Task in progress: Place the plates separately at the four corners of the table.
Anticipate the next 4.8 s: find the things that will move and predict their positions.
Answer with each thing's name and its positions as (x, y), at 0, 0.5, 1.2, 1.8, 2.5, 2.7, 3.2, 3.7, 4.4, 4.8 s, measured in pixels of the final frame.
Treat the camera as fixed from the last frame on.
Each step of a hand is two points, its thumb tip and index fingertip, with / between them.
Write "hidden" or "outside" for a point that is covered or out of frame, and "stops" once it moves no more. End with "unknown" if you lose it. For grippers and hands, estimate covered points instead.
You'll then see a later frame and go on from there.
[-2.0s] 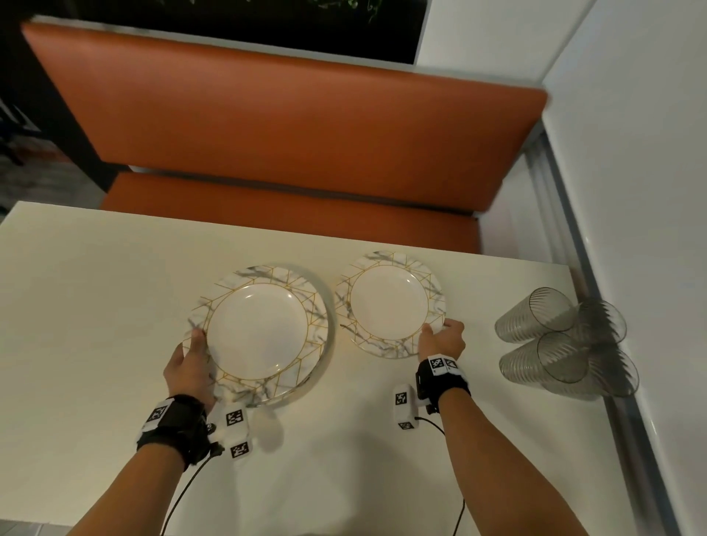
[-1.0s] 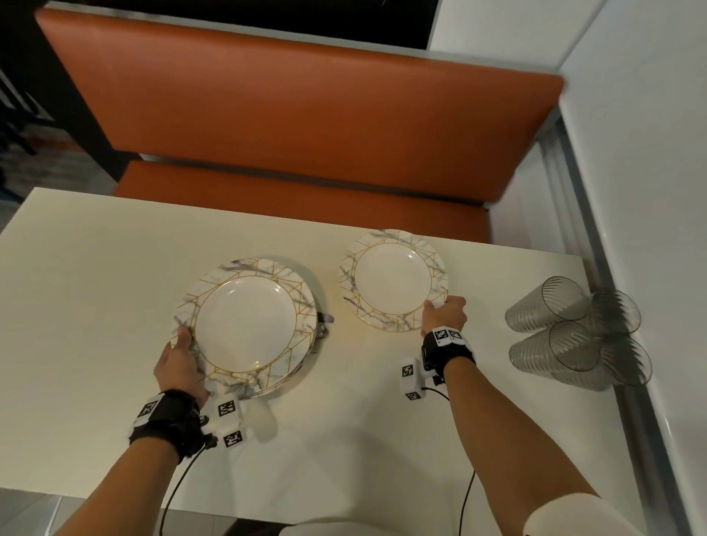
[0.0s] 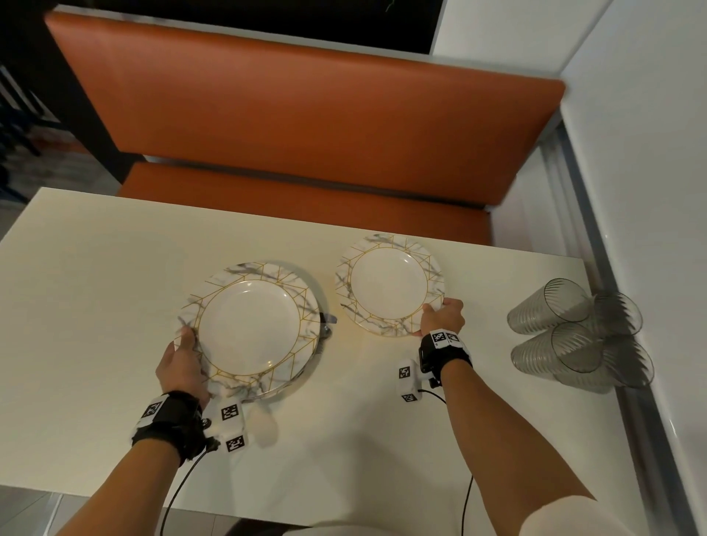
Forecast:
white marble-rimmed plate: hidden hidden (267, 350) (372, 407) (380, 440) (382, 445) (351, 450) stops
white marble-rimmed plate: hidden hidden hidden hidden hidden hidden hidden (204, 324) (201, 262) (207, 259)
white marble-rimmed plate: (250, 329) (252, 334) (265, 356) (208, 381) (208, 393) (212, 394) (207, 393) (152, 369) (115, 358) (117, 356)
left hand: (189, 328)/(196, 333) (194, 331)/(200, 335) (194, 332)/(214, 348) (138, 355)/(157, 362) (142, 365)/(163, 369) (146, 365)/(166, 367) (146, 354)/(165, 378) (69, 337)/(108, 365) (12, 352)/(46, 373) (12, 347)/(50, 364)
right hand: (426, 311)/(441, 306) (430, 303)/(443, 305) (330, 331)/(340, 317) (433, 440)/(441, 428) (436, 489)/(445, 480) (436, 496)/(446, 487) (337, 413)/(337, 403) (260, 307)/(273, 297) (244, 267)/(253, 263) (253, 266)/(259, 261)

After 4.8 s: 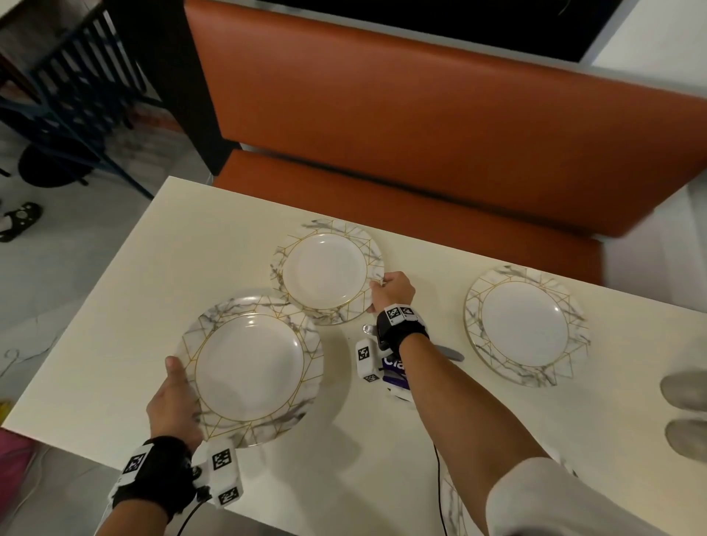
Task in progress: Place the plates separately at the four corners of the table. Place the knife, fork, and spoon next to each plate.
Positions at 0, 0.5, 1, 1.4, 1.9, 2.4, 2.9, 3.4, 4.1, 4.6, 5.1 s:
white marble-rimmed plate: (250, 368) (255, 374) (277, 400) (273, 432) stops
silver table knife: (440, 351) (440, 351) (440, 351) (440, 351) (440, 351) (440, 351) (413, 340) (412, 340) (422, 306) (390, 337) (328, 379)
left hand: (170, 353)/(192, 369) (177, 358)/(200, 376) (211, 374)/(218, 385) (225, 398)/(220, 393) (226, 405)/(224, 379) (327, 375)/(334, 358) (397, 342)/(404, 329) (394, 336)/(403, 335) (395, 322)/(400, 316) (380, 358)/(384, 356) (330, 395)/(332, 387)
right hand: (375, 285)/(382, 281) (377, 282)/(392, 275) (337, 378)/(342, 363) (331, 435)/(346, 408) (332, 443)/(349, 422) (422, 392)/(417, 383) (429, 347)/(425, 342) (422, 346)/(425, 341) (439, 297)/(439, 279) (398, 333)/(395, 333) (382, 422)/(373, 438)

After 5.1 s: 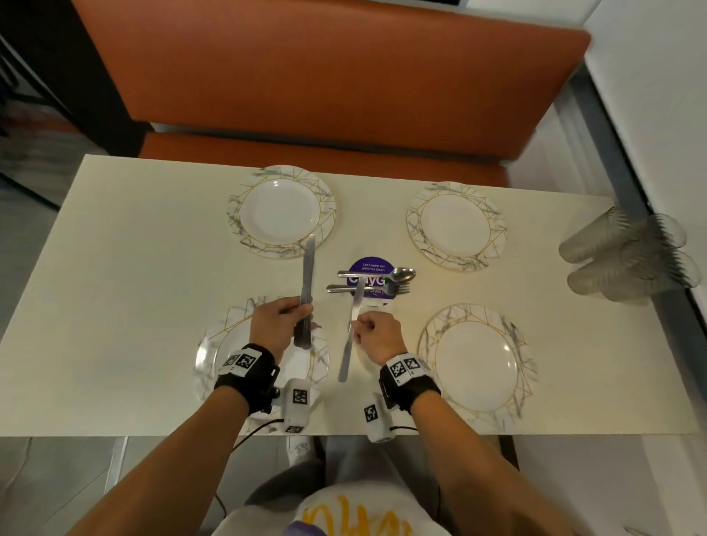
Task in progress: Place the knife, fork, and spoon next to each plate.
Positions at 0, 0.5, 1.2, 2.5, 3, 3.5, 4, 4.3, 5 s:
silver table knife: (352, 328) (355, 360) (339, 368) stops
silver table knife: hidden hidden hidden (512, 324) (546, 366) (546, 369) (537, 372) (535, 358) (535, 358)
silver table knife: (306, 290) (300, 307) (304, 312) (452, 320) (478, 322) (480, 321) (484, 323) (490, 322) (451, 276)
left hand: (310, 308)/(310, 302) (303, 327)/(304, 319) (306, 331)/(308, 328) (452, 339)/(457, 335) (469, 339)/(485, 340) (471, 337)/(483, 338) (477, 338)/(489, 334) (480, 338)/(489, 331) (437, 292)/(442, 285)
right hand: (359, 322)/(355, 335) (359, 354)/(363, 343) (340, 384)/(336, 343) (520, 318)/(518, 319) (556, 359)/(551, 357) (558, 373)/(548, 344) (547, 376)/(536, 347) (550, 360)/(545, 334) (482, 244)/(477, 250)

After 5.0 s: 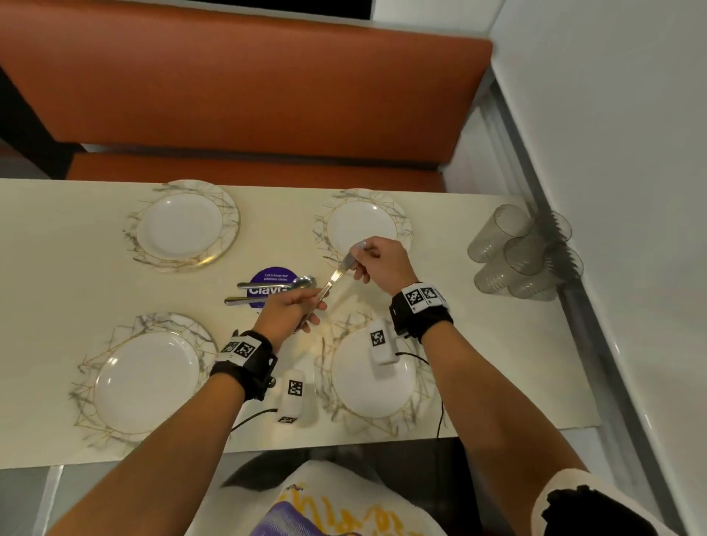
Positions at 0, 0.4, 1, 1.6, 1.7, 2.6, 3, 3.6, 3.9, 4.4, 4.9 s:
silver table knife: (330, 284) (269, 232) (276, 224) (295, 222) (296, 222) (307, 233) stops
silver table knife: hidden hidden hidden (329, 224) (341, 226) (365, 233) (367, 235) (327, 245) (293, 247) (224, 260) (119, 246)
left hand: (316, 301)/(323, 293) (236, 229)/(237, 227) (272, 219)/(276, 210) (295, 216)/(296, 208) (295, 217)/(295, 211) (311, 227)/(304, 225) (310, 227)/(305, 225) (287, 234)/(294, 235) (284, 244)/(289, 241) (224, 262)/(224, 256) (117, 248)/(122, 247)
right hand: (359, 251)/(355, 257) (314, 243)/(314, 236) (300, 255)/(292, 250) (328, 238)/(332, 239) (340, 240)/(341, 239) (366, 247)/(365, 246) (367, 249)/(366, 248) (330, 259)/(330, 260) (297, 265)/(298, 265) (246, 278)/(247, 278) (198, 273)/(190, 271)

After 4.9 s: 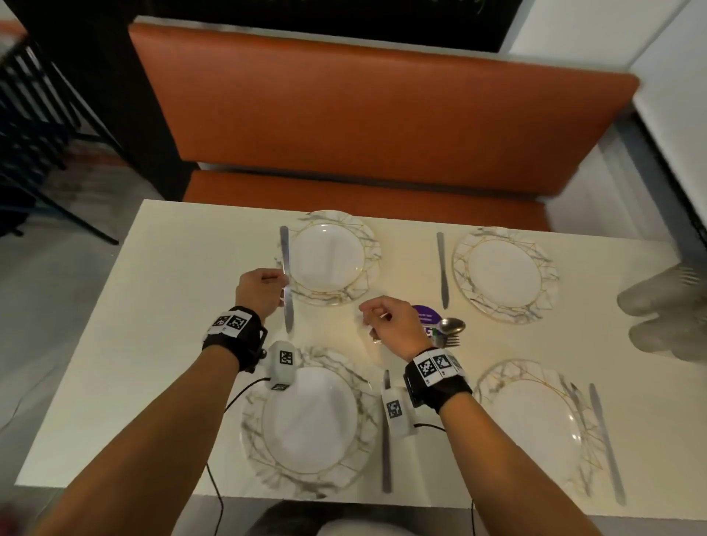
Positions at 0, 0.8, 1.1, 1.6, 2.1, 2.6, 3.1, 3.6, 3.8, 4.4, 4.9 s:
silver table knife: (286, 279) (267, 257) stops
bunch of silver spoons: (444, 326) (444, 326) (444, 326) (444, 326) (444, 326) (444, 326) (444, 326) (428, 326) (433, 322) (450, 291) (435, 315)
left hand: (284, 280)/(286, 279) (260, 254)/(265, 259) (262, 253)/(266, 258) (264, 257)/(263, 238) (266, 262)/(267, 237) (264, 264)/(268, 241) (267, 259)/(265, 240) (371, 304)/(379, 294) (398, 308)/(407, 298) (448, 294)/(464, 298) (441, 319)/(444, 323)
right hand: (371, 315)/(362, 311) (365, 307)/(358, 305) (369, 313)/(360, 308) (373, 317)/(363, 313) (372, 315)/(363, 312) (375, 314)/(365, 311) (393, 316)/(384, 312) (458, 327)/(467, 329) (461, 319)/(461, 320) (478, 257)/(472, 255) (441, 305)/(440, 304)

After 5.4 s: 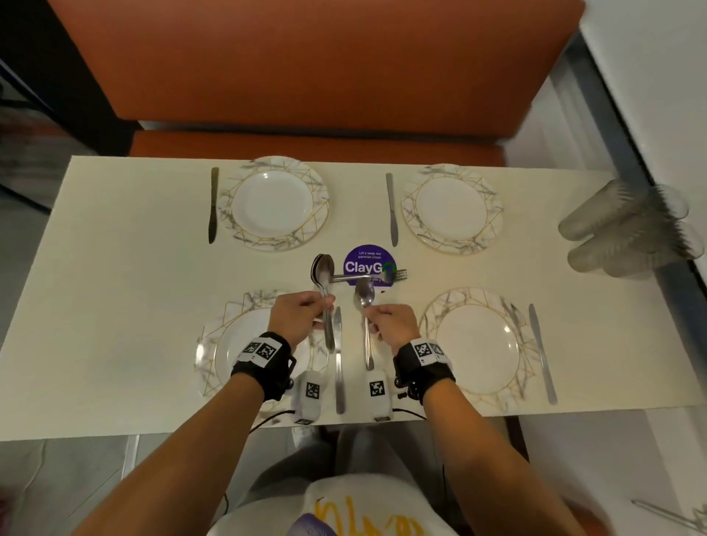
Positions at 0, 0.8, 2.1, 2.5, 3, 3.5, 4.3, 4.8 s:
silver spoon: (367, 320) (357, 357) (367, 359) stops
silver spoon: hidden hidden (528, 295) (573, 334) (564, 351) (566, 342) stops
bunch of silver spoons: (326, 297) (312, 310) (490, 297) (497, 289) (490, 290) (499, 289) (440, 244) (366, 219)
left hand: (333, 298)/(333, 301) (317, 314)/(317, 313) (501, 302)/(494, 307) (497, 297)/(507, 300) (484, 305)/(499, 296) (494, 298)/(507, 298) (425, 258)/(428, 258) (364, 211)/(360, 212)
right hand: (366, 308)/(364, 314) (357, 348)/(358, 350) (523, 290)/(520, 292) (569, 328)/(563, 331) (561, 347)/(559, 350) (569, 328)/(568, 334) (465, 228)/(459, 222) (380, 252)/(377, 244)

